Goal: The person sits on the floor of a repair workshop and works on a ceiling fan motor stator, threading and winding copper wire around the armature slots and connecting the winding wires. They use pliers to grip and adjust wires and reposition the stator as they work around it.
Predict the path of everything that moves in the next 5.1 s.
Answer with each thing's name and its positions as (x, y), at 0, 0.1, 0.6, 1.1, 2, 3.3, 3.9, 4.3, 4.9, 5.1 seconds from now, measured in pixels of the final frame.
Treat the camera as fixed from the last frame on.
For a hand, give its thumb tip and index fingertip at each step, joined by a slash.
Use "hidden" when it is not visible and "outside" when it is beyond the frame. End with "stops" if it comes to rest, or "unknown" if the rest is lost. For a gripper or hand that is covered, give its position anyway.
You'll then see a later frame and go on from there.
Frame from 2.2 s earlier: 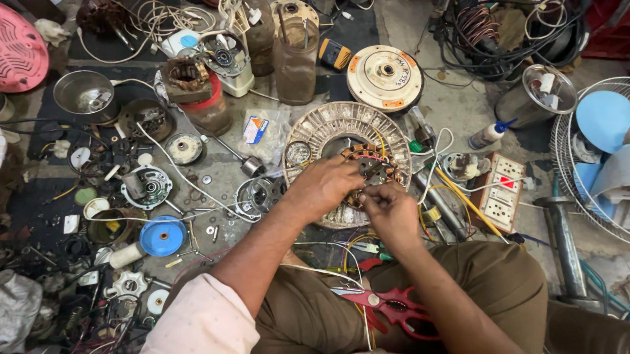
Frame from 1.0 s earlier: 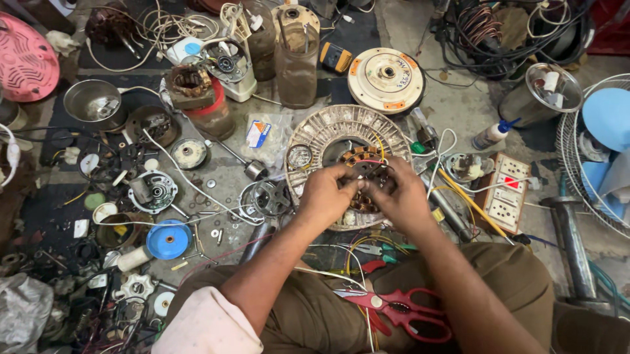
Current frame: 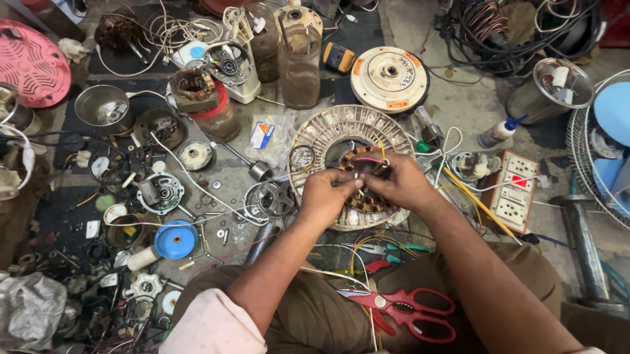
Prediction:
left hand: (360, 183)/(356, 179) (362, 185)/(356, 181) (364, 186)/(357, 187) (356, 186)/(354, 172) (356, 204)/(358, 182) (353, 168)/(354, 159) (360, 169)/(354, 165) (358, 198)/(343, 183) (355, 193)/(354, 183) (365, 191)/(358, 183)
right hand: (366, 179)/(358, 160) (364, 179)/(359, 170) (365, 177)/(361, 167) (394, 169)/(391, 139) (366, 188)/(373, 185) (383, 184)/(388, 170) (378, 194)/(373, 174) (372, 181)/(377, 175) (380, 185)/(380, 178) (383, 182)/(384, 176)

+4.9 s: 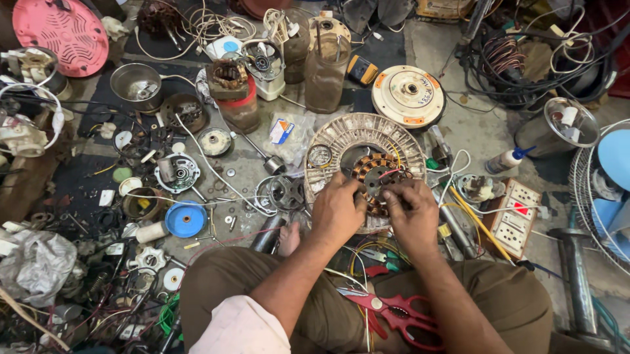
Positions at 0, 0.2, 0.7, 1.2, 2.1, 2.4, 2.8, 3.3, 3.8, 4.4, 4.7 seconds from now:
red-handled scissors: (392, 310) (392, 310) (392, 310) (392, 310) (392, 310) (392, 310) (392, 310) (392, 310) (390, 307) (404, 313) (407, 289)
long white insulation sleeve: (337, 273) (337, 273) (337, 273) (337, 273) (337, 273) (334, 272) (352, 255) (304, 262) (301, 249) (304, 242) (308, 250)
left hand: (362, 199)/(362, 190) (371, 199)/(366, 190) (380, 207)/(369, 196) (381, 200)/(376, 187) (372, 196)/(373, 180) (374, 196)/(371, 183) (368, 202)/(369, 185) (367, 270)/(362, 261) (353, 220)/(346, 216) (347, 214)/(342, 212) (355, 214)/(353, 215)
right hand: (387, 194)/(388, 188) (390, 193)/(391, 187) (393, 194)/(397, 190) (391, 188)/(393, 184) (398, 199)/(397, 190) (363, 288)/(364, 278) (378, 269)/(379, 263) (382, 260)/(382, 252) (405, 326)/(405, 299) (414, 339)/(428, 330) (403, 309)/(410, 310)

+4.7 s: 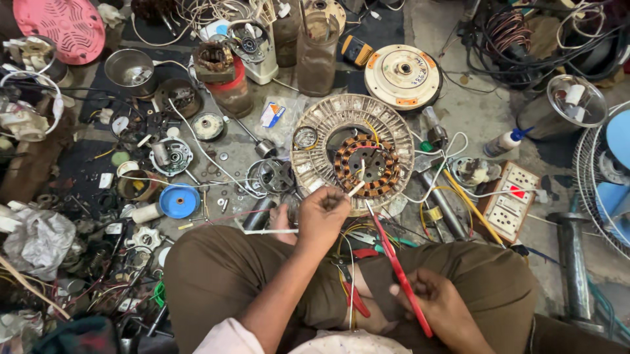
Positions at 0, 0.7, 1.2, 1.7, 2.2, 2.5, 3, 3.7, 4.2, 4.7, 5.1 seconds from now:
red-handled scissors: (399, 272) (391, 264) (391, 268) (396, 266) (395, 267) (397, 268) (393, 274) (422, 261) (432, 270) (407, 262) (403, 227)
long white insulation sleeve: (295, 231) (295, 234) (292, 237) (291, 232) (292, 235) (290, 234) (297, 237) (309, 238) (293, 236) (284, 211) (325, 216)
left hand: (348, 197)/(346, 199) (355, 206)/(357, 210) (361, 211)/(354, 202) (350, 206)/(336, 189) (357, 214)/(359, 214) (360, 219)/(356, 202) (366, 221)/(363, 215) (363, 221)/(363, 215) (336, 239)/(334, 234) (316, 240)/(314, 241) (359, 262)/(356, 257)
right hand: (395, 292)/(403, 293) (388, 285)/(397, 283) (389, 286)/(401, 283) (393, 285)/(404, 281) (394, 290)/(404, 286) (397, 291)/(409, 286) (395, 298)/(407, 293) (414, 283)/(421, 288) (423, 294)/(426, 293) (385, 287)/(399, 268) (379, 259)/(390, 239)

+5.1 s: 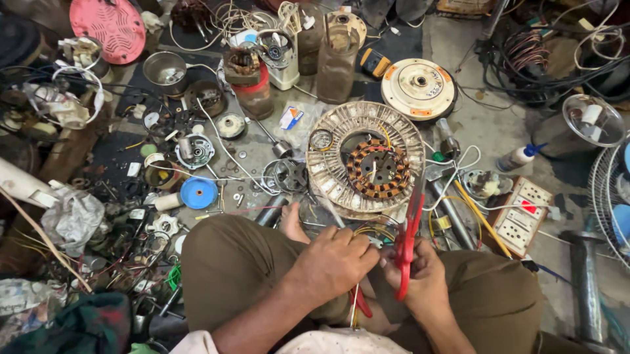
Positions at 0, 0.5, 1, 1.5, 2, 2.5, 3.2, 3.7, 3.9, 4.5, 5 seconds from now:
red-handled scissors: (411, 234) (429, 250) (374, 273) (379, 266) (375, 281) (370, 275) (358, 262) stops
long white insulation sleeve: (335, 216) (363, 223) (380, 212) (390, 209) (348, 209) (358, 234) stops
short white sleeve piece: hidden hidden hidden hidden (316, 199) (362, 223) (402, 193) (393, 191) (389, 191) (378, 189) (378, 189)
left hand: (365, 264)/(362, 259) (341, 195)/(350, 194) (341, 189)/(336, 193) (356, 210)/(352, 209) (319, 200)/(320, 200) (346, 219)/(368, 219) (346, 182)/(345, 165) (368, 197)/(365, 187) (364, 195)/(364, 187) (361, 181)/(357, 177) (361, 181)/(355, 178)
right hand: (385, 264)/(397, 246) (392, 271)/(404, 259) (373, 306)/(372, 296) (368, 288)/(367, 277) (388, 309)/(397, 297) (353, 245)/(360, 235) (400, 195)/(400, 188) (384, 195)/(386, 185) (386, 195)/(388, 184) (385, 201)/(382, 187) (381, 197)/(381, 187)

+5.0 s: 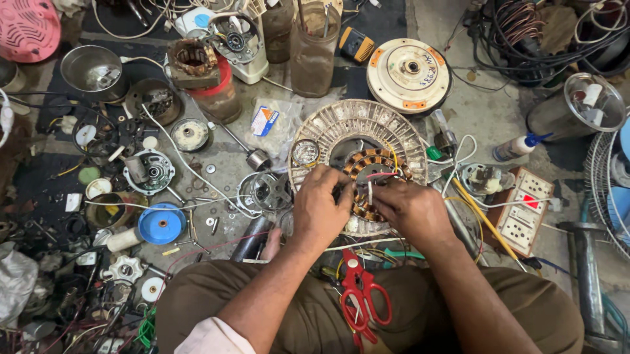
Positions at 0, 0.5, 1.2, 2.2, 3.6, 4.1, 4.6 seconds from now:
short white sleeve piece: (370, 193) (381, 197) (405, 199) (424, 214) (411, 209) stops
left hand: (351, 186)/(345, 184) (350, 191)/(356, 164) (388, 209)/(393, 201) (383, 207)/(393, 196) (377, 211)/(387, 196) stops
right hand: (375, 202)/(374, 190) (382, 205)/(389, 195) (406, 200)/(404, 212) (437, 207)/(429, 204) (413, 216)/(413, 206) stops

